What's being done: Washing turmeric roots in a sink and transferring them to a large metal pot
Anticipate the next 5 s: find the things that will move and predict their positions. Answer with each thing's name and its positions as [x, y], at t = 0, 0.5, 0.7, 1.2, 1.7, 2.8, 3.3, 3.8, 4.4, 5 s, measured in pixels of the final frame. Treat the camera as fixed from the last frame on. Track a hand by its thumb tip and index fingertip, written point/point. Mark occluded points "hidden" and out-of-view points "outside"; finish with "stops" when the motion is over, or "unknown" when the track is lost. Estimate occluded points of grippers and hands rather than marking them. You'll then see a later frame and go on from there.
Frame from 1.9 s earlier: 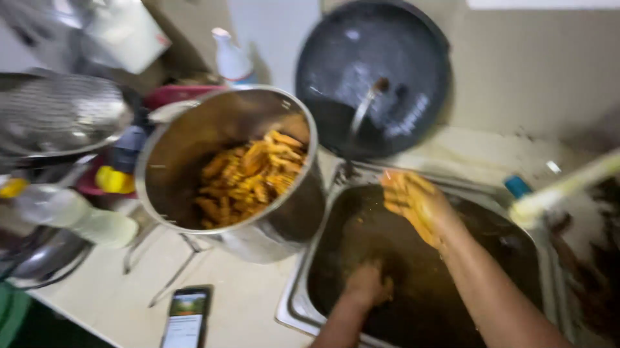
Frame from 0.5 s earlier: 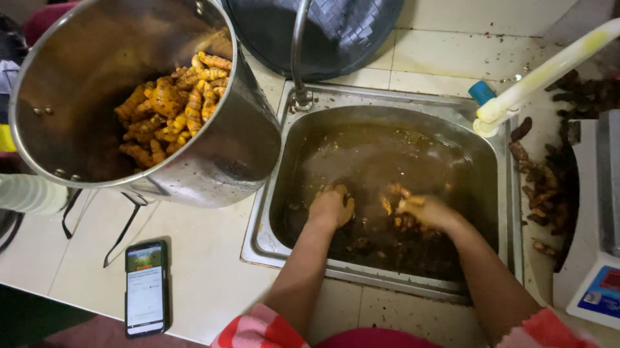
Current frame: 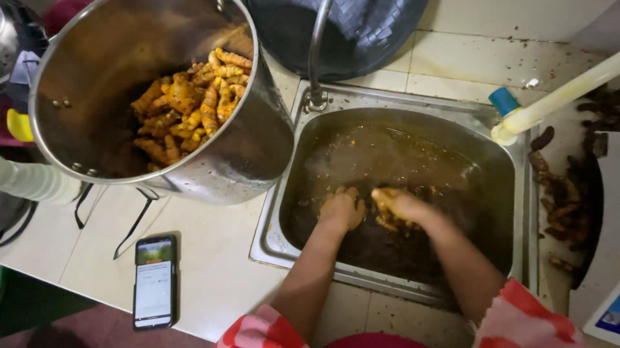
steel wool scrubber: [356, 196] [375, 193] [383, 192] [362, 181] hidden hidden [372, 186] hidden hidden hidden
round turmeric root: [382, 198] [412, 194] [404, 201] [417, 198] hidden hidden [427, 198] [431, 194] hidden hidden
left hand: [364, 202]/[355, 196] [361, 212]/[356, 199] [395, 194]/[390, 185] [372, 188]/[360, 178] [429, 194]/[418, 187] [431, 201]/[427, 189] [378, 195]/[375, 184] [422, 186]/[418, 175] [435, 196]/[427, 188] [428, 200]/[418, 192]
right hand: [373, 193]/[379, 197] [422, 183]/[399, 196] [411, 195]/[402, 194] [425, 187]/[410, 194] [431, 194]/[413, 204] [418, 196]/[423, 191] [441, 177]/[421, 196] [426, 196]/[417, 198] [431, 188]/[420, 202] [438, 192]/[419, 206]

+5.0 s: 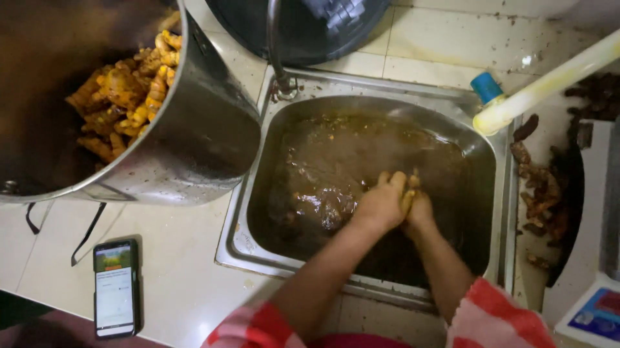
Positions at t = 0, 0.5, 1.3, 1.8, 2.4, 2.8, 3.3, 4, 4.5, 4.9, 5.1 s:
steel wool scrubber: hidden [376, 179] [338, 174] [371, 176] [394, 181] [361, 172] [400, 188] [398, 184] [372, 175] [354, 169] [353, 169]
round turmeric root: hidden [410, 190] [405, 194] [397, 194] [396, 193] [395, 193] hidden hidden hidden [406, 193] [403, 190]
left hand: [407, 193]/[398, 184] [380, 197]/[371, 188] [339, 188]/[333, 170] [377, 179]/[370, 171] [393, 185]/[386, 176] [367, 177]/[357, 166] [400, 192]/[396, 184] [399, 188]/[392, 174] [401, 193]/[395, 183] [359, 181]/[354, 167] [355, 181]/[347, 169]
right hand: [419, 182]/[400, 197] [413, 187]/[413, 183] [424, 170]/[397, 190] [406, 174]/[397, 198] [398, 186]/[390, 188] [408, 177]/[392, 178] [404, 186]/[402, 179] [416, 175]/[401, 187] [407, 185]/[398, 192] [417, 172]/[398, 186] [424, 168]/[395, 187]

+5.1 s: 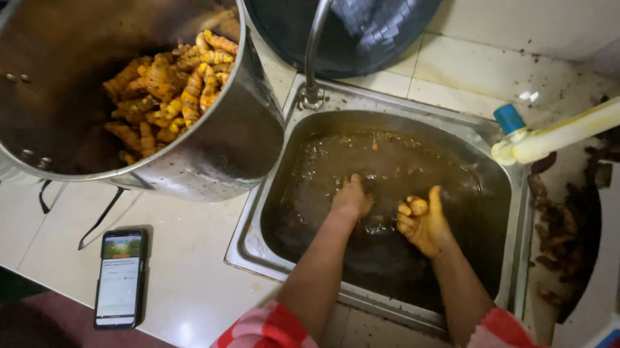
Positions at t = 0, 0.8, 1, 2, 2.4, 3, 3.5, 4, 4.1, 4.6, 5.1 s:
steel wool scrubber: [367, 181] [407, 198] [421, 204] [399, 191] [391, 186] [392, 182] [358, 173] [372, 180] [375, 181] [397, 196] [382, 199]
round turmeric root: [418, 206] [422, 210] hidden hidden [403, 212] [403, 210] [422, 207] [408, 190] [403, 191] [401, 194] [400, 196]
left hand: [369, 193]/[362, 180] [381, 198]/[373, 185] [417, 208]/[417, 198] [413, 202]/[407, 201] [395, 188]/[388, 189] [395, 189]/[387, 192] [368, 199]/[365, 179] [374, 183]/[375, 174] [376, 181]/[378, 171] [394, 196]/[395, 185] [386, 210]/[380, 180]
right hand: [441, 187]/[410, 203] [445, 189]/[418, 209] [427, 200]/[413, 215] [423, 196]/[417, 196] [406, 205]/[406, 204] [404, 207]/[406, 203] [432, 197]/[422, 202] [409, 195]/[417, 180] [401, 199]/[409, 181] [393, 210]/[402, 191] [398, 204]/[402, 194]

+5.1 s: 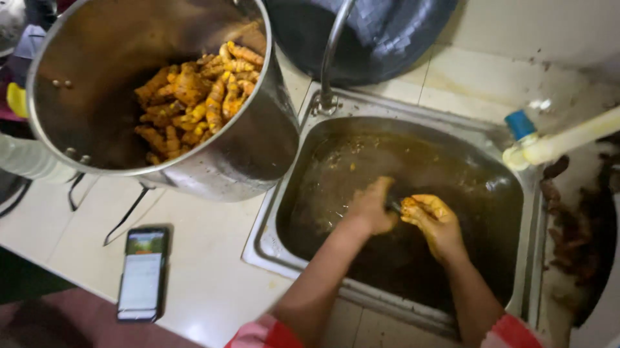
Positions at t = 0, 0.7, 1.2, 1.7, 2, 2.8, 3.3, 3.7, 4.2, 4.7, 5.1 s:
steel wool scrubber: [392, 206] [294, 64] [340, 176] [353, 198] [361, 211] [375, 207] [423, 210] [426, 207] [384, 188] [429, 214] [411, 203]
round turmeric root: [409, 204] [196, 4] [196, 50] stops
handful of slender turmeric roots: hidden hidden hidden [371, 249] [388, 223] [393, 210] [390, 194] [397, 198] [414, 216] [413, 207] [412, 201]
left hand: [396, 216]/[390, 187] [196, 44]/[281, 7] [349, 191]/[334, 169] [373, 221]/[351, 216] [363, 198]/[356, 203] [389, 219]/[379, 203] [423, 207]/[417, 194] [425, 209]/[419, 201] [387, 198]/[380, 184] [423, 215]/[416, 199] [414, 204]/[412, 193]
right hand: [408, 211]/[413, 201] [425, 207]/[425, 207] [391, 205]/[377, 225] [394, 207]/[377, 226] [408, 199]/[387, 211] [400, 216]/[396, 202] [422, 197]/[413, 197] [417, 208]/[411, 207] [434, 197]/[422, 195] stops

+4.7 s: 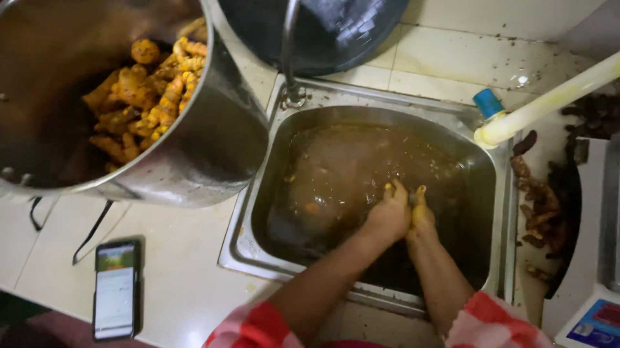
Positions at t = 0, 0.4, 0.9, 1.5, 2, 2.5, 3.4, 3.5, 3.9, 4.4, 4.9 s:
steel wool scrubber: [409, 198] [390, 189] [366, 178] [392, 171] [358, 153] [362, 156] [371, 162] [351, 161] [411, 193] [402, 185] [354, 164]
handful of slender turmeric roots: [393, 193] [392, 186] [394, 209] [405, 186] [385, 193] [379, 186] [392, 197] [399, 196] [402, 197] [405, 198] [409, 198]
left hand: [402, 200]/[395, 185] [393, 190]/[390, 179] [375, 185]/[361, 171] [395, 177]/[386, 170] [365, 160]/[351, 155] [411, 194]/[403, 185] [375, 170]/[364, 163] [360, 171]/[345, 160] [408, 198]/[403, 187] [394, 186]/[394, 180] [357, 185]/[359, 165]
right hand: [410, 178]/[398, 183] [411, 183]/[399, 183] [397, 198]/[395, 195] [405, 185]/[404, 175] [391, 186]/[385, 181] [403, 183]/[394, 184] [399, 187]/[393, 192] [407, 182]/[401, 191] [402, 184]/[399, 188] [405, 184]/[399, 178] [417, 179]/[399, 175]

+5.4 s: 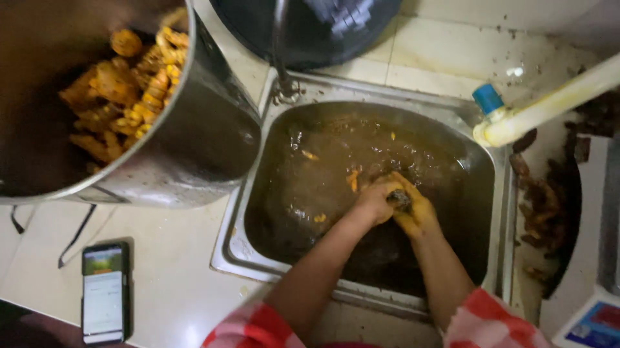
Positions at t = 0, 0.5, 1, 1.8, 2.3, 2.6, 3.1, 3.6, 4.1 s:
steel wool scrubber: [398, 199] [396, 201] [396, 201] [390, 197] [399, 193] [378, 198] [373, 185] [364, 180] [368, 164]
handful of slender turmeric roots: hidden hidden hidden [406, 195] [407, 191] [407, 188] [389, 194] [381, 191] [397, 190]
left hand: [396, 198]/[400, 185] [391, 206]/[396, 190] [396, 199]/[398, 191] [389, 204]/[394, 193] [399, 197]/[403, 191] [377, 217]/[383, 202] [391, 193]/[378, 176] [370, 160]/[367, 163] [382, 165]/[365, 154]
right hand: [401, 178]/[394, 169] [398, 182]/[391, 174] [397, 180]/[391, 173] [412, 185]/[404, 173] [406, 180]/[399, 169] [413, 178]/[408, 164] [387, 180]/[384, 170] [372, 200]/[376, 191] [379, 192]/[386, 189]

